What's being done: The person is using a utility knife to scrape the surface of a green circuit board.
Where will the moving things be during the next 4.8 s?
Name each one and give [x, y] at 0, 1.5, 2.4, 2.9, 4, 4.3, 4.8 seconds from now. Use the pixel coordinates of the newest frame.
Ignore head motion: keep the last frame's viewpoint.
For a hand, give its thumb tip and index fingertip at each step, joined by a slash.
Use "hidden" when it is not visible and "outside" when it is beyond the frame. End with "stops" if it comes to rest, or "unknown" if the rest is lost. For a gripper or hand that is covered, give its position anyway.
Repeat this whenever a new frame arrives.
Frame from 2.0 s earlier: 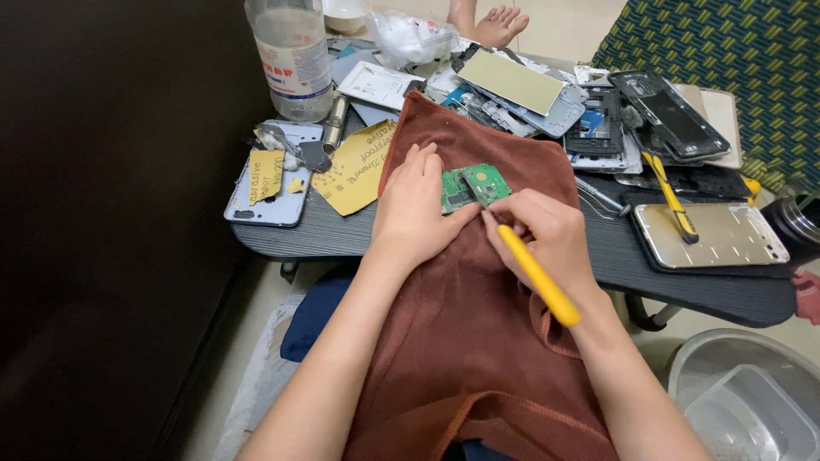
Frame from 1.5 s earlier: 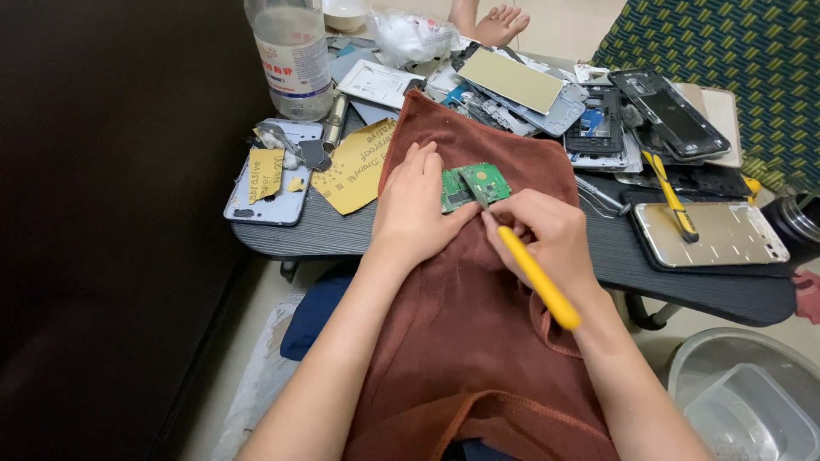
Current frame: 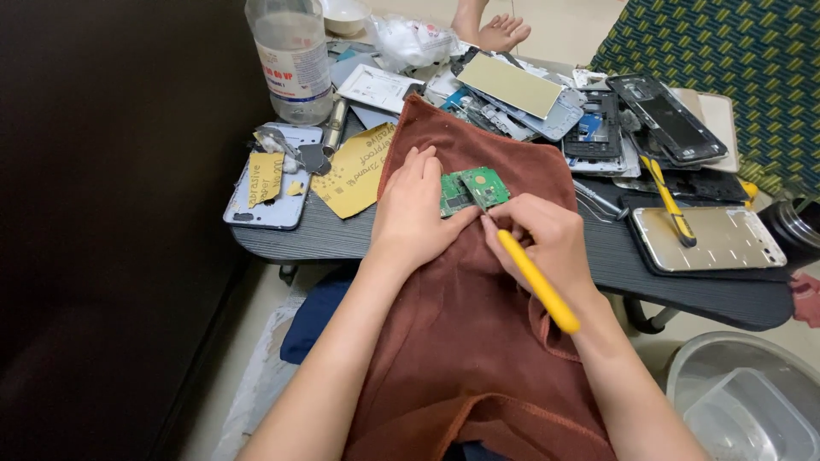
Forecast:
yellow utility knife: [521, 260] [535, 250] [529, 251] [541, 247] [525, 254] [529, 252] [534, 251]
right hand: [487, 221]/[489, 225] [493, 210]/[496, 216] stops

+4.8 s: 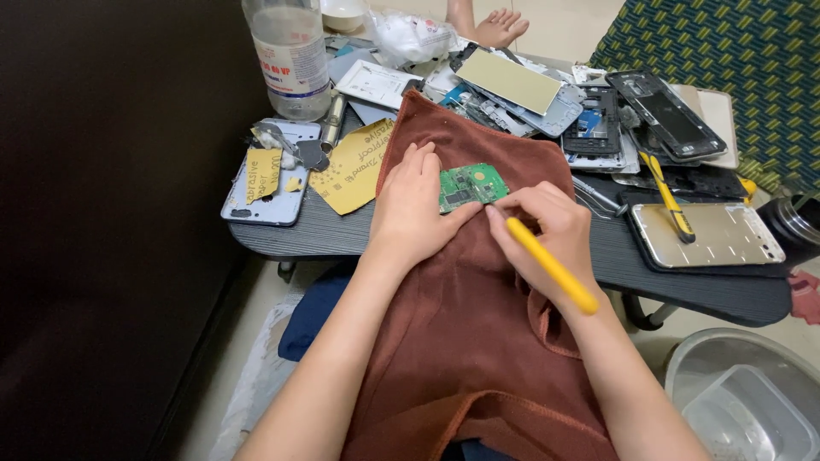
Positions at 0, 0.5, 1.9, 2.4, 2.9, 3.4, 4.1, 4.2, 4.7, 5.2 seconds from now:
yellow utility knife: [533, 247] [529, 249] [529, 249] [533, 249] [537, 245] [601, 190] [576, 217] [577, 216] [543, 217] [528, 237]
green circuit board: [468, 187] [468, 187] [468, 187] [468, 186] [468, 186] [469, 185] [472, 177] [474, 167] [470, 155] [468, 160]
left hand: [473, 213]/[435, 181] [472, 214]/[436, 181] [473, 213]/[435, 180] [472, 213]/[435, 181] [472, 213]/[435, 180] [474, 210]/[435, 177] [481, 204]/[436, 160] [484, 198]/[439, 148] [480, 185]/[438, 140] [476, 187]/[437, 148]
right hand: [496, 208]/[497, 213] [493, 209]/[495, 215] [495, 207]/[498, 213] [495, 206]/[498, 210] [502, 203]/[501, 207] [539, 158]/[541, 154] [533, 157]/[521, 166] [540, 155]/[527, 157] [513, 173]/[508, 163] [502, 198]/[497, 194]

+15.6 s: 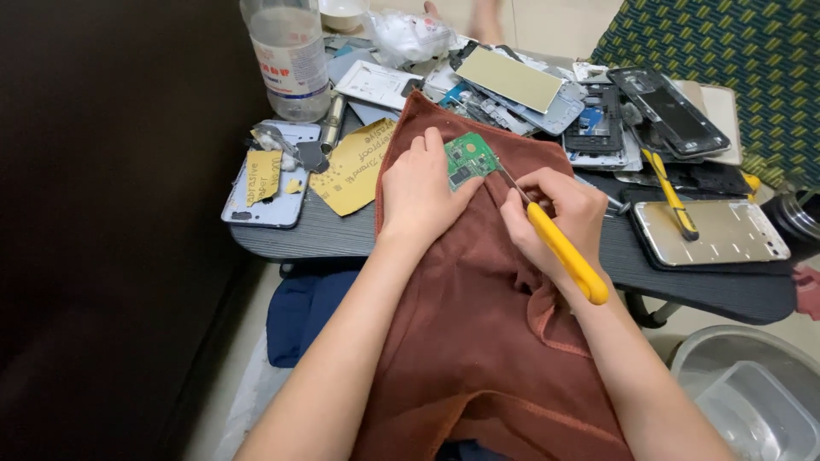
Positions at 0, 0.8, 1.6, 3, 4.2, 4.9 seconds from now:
yellow utility knife: [551, 233] [556, 232] [555, 228] [546, 235] [538, 245] [562, 236]
right hand: [520, 190]/[513, 194] [516, 187]/[515, 190] [513, 185]/[506, 188] [514, 193]/[512, 200] [509, 206]/[505, 206] [522, 194]/[517, 199]

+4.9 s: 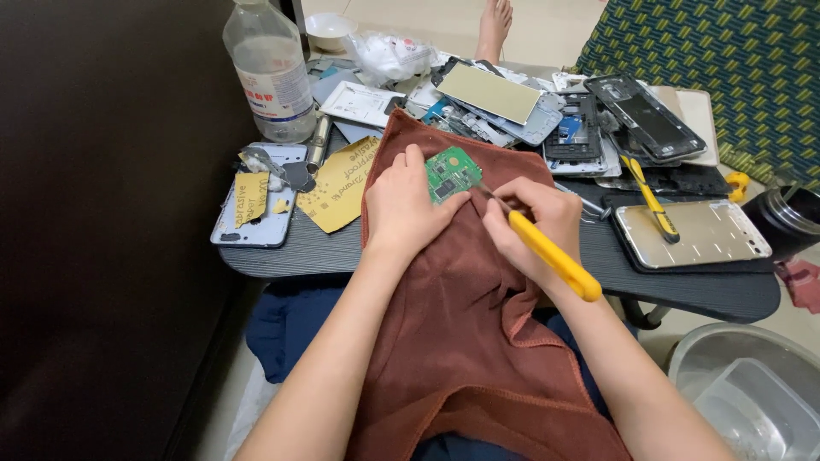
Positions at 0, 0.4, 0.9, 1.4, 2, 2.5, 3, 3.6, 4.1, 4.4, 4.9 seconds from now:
yellow utility knife: [538, 241] [562, 239] [554, 238] [524, 235] [533, 235] stops
green circuit board: [450, 173] [451, 165] [457, 201] [452, 191] stops
left hand: [463, 202]/[419, 168] [436, 156]/[408, 135] [468, 166]/[433, 115] [426, 191]/[421, 157] [473, 218]/[425, 163] stops
right hand: [497, 202]/[493, 207] [528, 183]/[520, 189] [510, 197]/[508, 195] [475, 209]/[467, 202] [482, 204]/[476, 211] [476, 211]/[471, 216] [483, 206]/[476, 214] stops

